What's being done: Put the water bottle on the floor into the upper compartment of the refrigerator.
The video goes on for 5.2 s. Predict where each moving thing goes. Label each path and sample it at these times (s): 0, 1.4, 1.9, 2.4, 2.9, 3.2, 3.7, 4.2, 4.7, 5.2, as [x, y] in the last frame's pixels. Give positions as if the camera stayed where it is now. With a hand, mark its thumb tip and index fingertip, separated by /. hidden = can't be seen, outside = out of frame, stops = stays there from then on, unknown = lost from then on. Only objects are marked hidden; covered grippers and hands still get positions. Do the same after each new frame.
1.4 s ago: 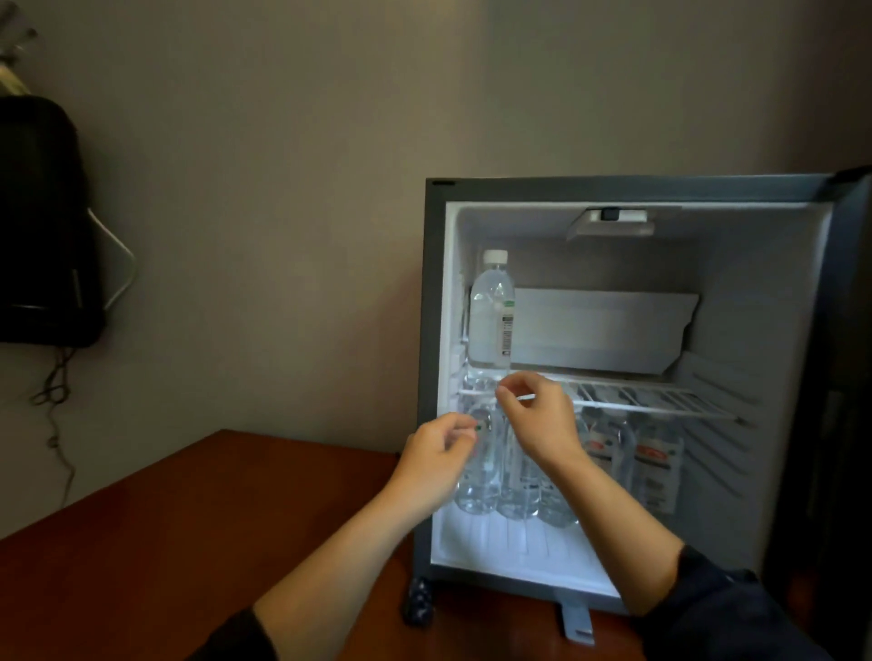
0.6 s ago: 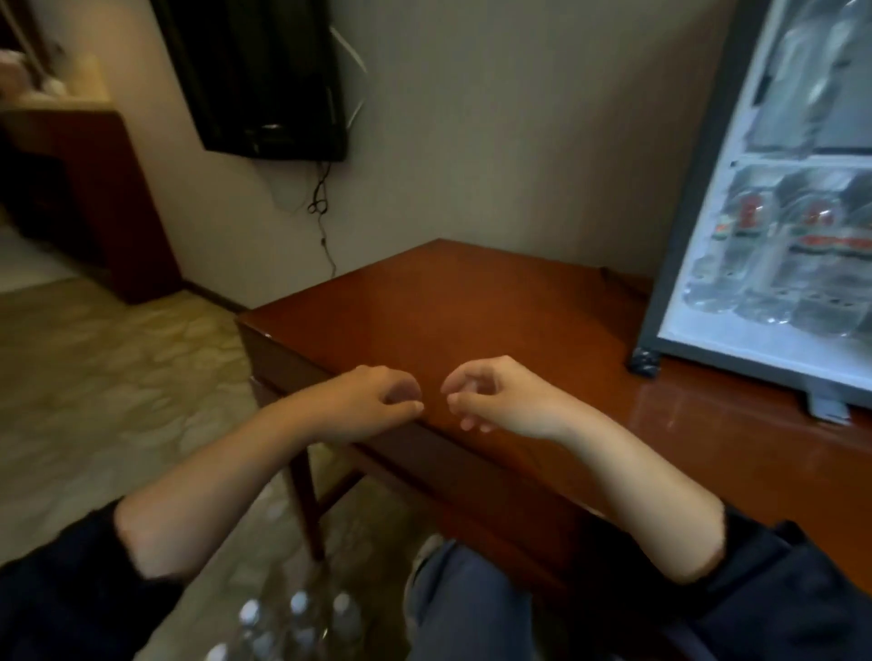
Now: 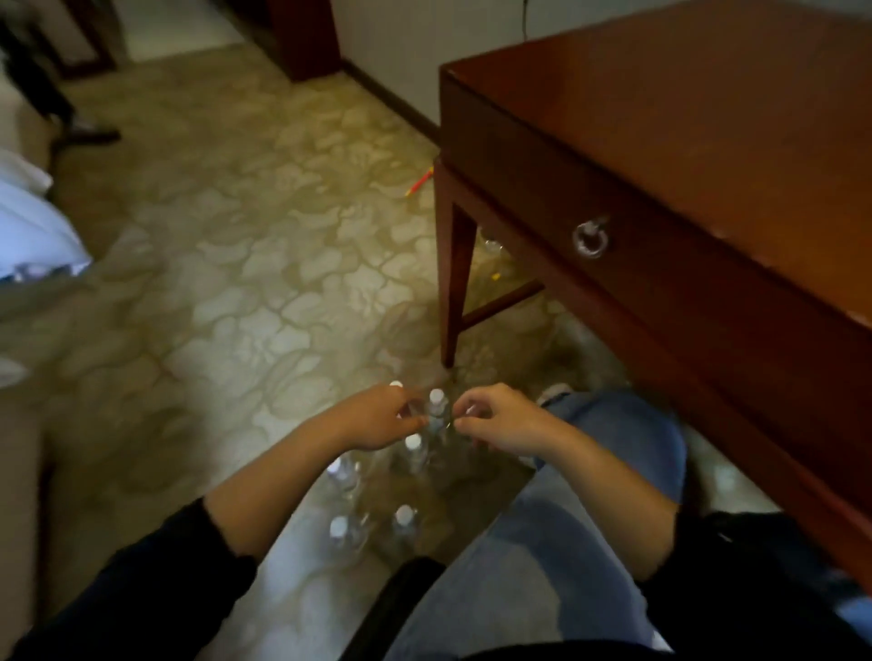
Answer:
clear water bottle with white cap: [405, 526] [408, 512] [400, 443] [463, 345] [844, 33] hidden hidden hidden hidden hidden
left hand: [429, 416]/[426, 412] [409, 511]/[400, 500] [410, 444]/[406, 427] [480, 305]/[474, 301] outside unknown
right hand: [451, 421]/[449, 419] [427, 444]/[422, 444] [419, 422]/[413, 418] [453, 366]/[458, 315] [656, 120]/[701, 28] outside unknown

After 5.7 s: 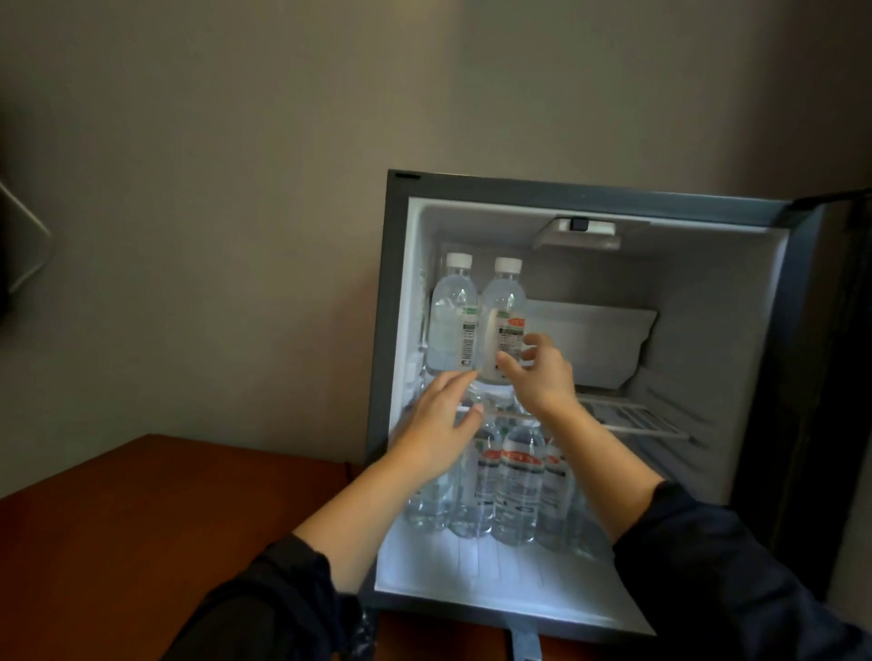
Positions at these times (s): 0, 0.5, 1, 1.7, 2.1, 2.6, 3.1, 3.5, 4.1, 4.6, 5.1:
left hand: [483, 402]/[478, 365] [375, 523]/[380, 530] outside unknown
right hand: [498, 350]/[521, 338] [396, 468]/[401, 459] outside unknown

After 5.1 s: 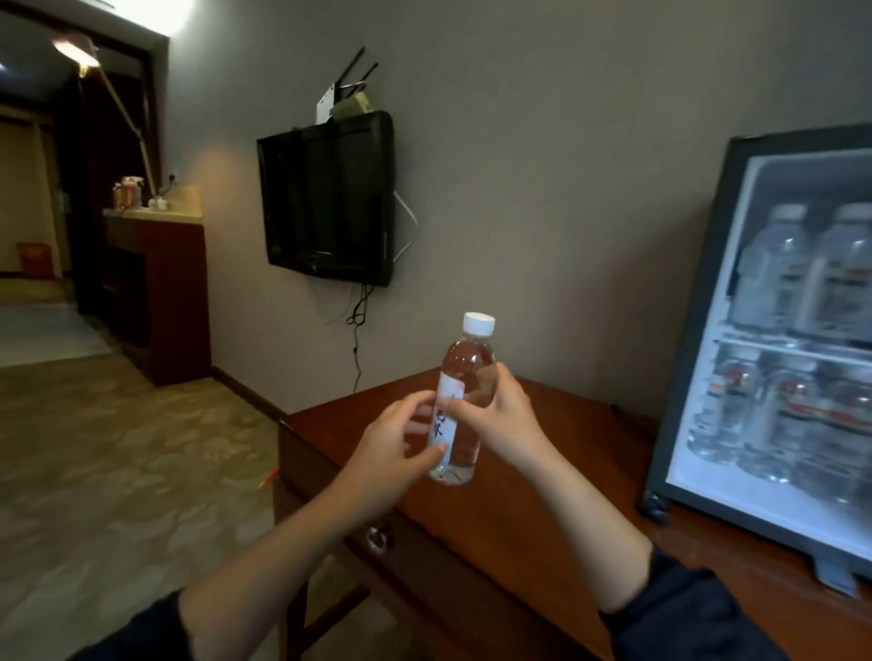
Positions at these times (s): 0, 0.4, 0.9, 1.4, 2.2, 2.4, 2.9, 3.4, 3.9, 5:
clear water bottle with white cap: [462, 401] [620, 344] [819, 321] outside outside outside stops
left hand: [446, 439]/[443, 389] [632, 409]/[599, 333] [840, 379]/[802, 309] outside outside/[871, 298] [871, 340]/[860, 304] [813, 405]/[826, 422] [572, 494]/[573, 502] [322, 587]/[318, 587] outside
right hand: [434, 402]/[461, 378] [591, 329]/[624, 329] [796, 329]/[811, 307] outside outside outside outside/[857, 395] [609, 500]/[603, 500] [350, 566]/[340, 567] outside

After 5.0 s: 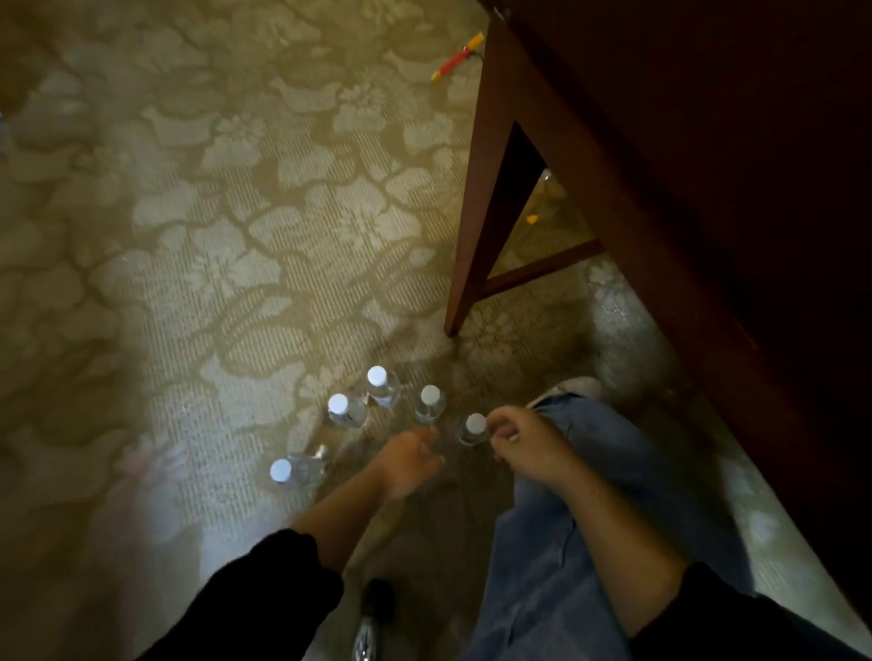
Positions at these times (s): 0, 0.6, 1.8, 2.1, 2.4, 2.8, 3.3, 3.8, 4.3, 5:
clear water bottle with white cap: [473, 429] [481, 428] [493, 480] hidden hidden hidden hidden hidden hidden hidden
left hand: [439, 455]/[443, 446] [485, 440]/[483, 410] [537, 438]/[537, 428] unknown
right hand: [495, 434]/[482, 424] [496, 401]/[487, 388] [483, 523]/[489, 410] outside/[849, 541] unknown

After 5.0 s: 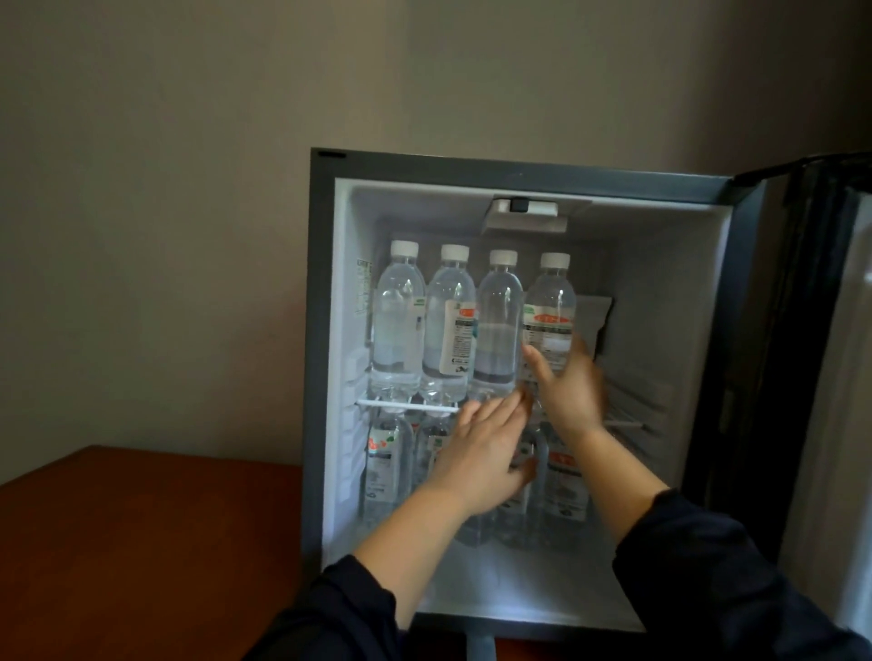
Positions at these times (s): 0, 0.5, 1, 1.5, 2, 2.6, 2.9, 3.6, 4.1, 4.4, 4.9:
left hand: [533, 458]/[529, 389] [489, 485]/[494, 425] outside unknown
right hand: [521, 341]/[542, 344] [544, 424]/[541, 415] [319, 612]/[312, 612] outside unknown

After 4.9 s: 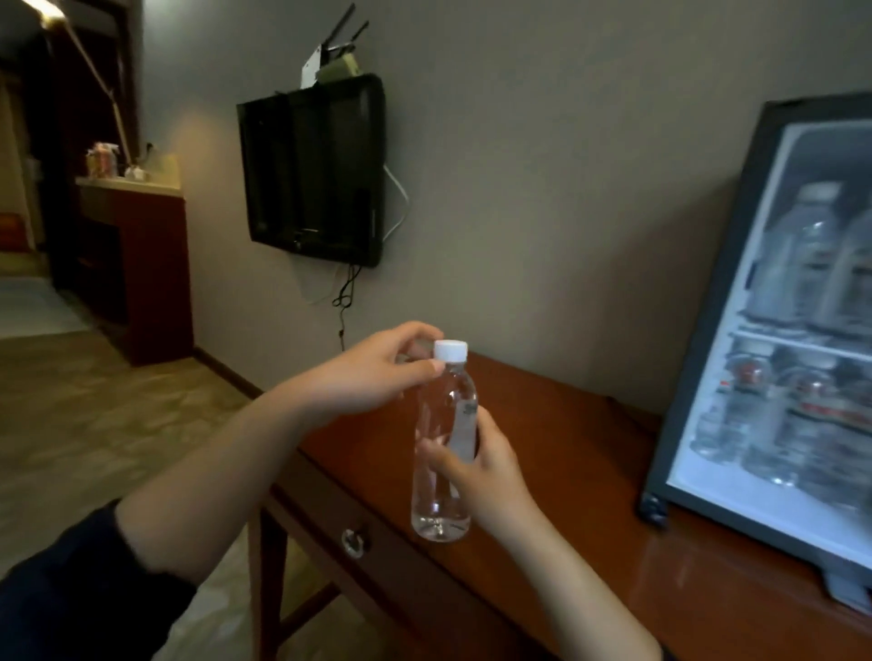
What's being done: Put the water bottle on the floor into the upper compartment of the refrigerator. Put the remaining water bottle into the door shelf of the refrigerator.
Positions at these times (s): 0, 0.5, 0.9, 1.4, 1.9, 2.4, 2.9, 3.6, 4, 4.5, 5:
clear water bottle with white cap: [444, 443] [678, 370] outside outside outside outside outside hidden hidden hidden hidden
left hand: [443, 362]/[450, 339] [682, 438]/[671, 409] outside outside outside outside outside [487, 539]/[481, 508] [275, 619]/[280, 592] outside outside
right hand: [413, 442]/[431, 407] [650, 364]/[653, 353] outside outside outside outside outside [585, 542]/[575, 523] [342, 595]/[334, 582] outside outside

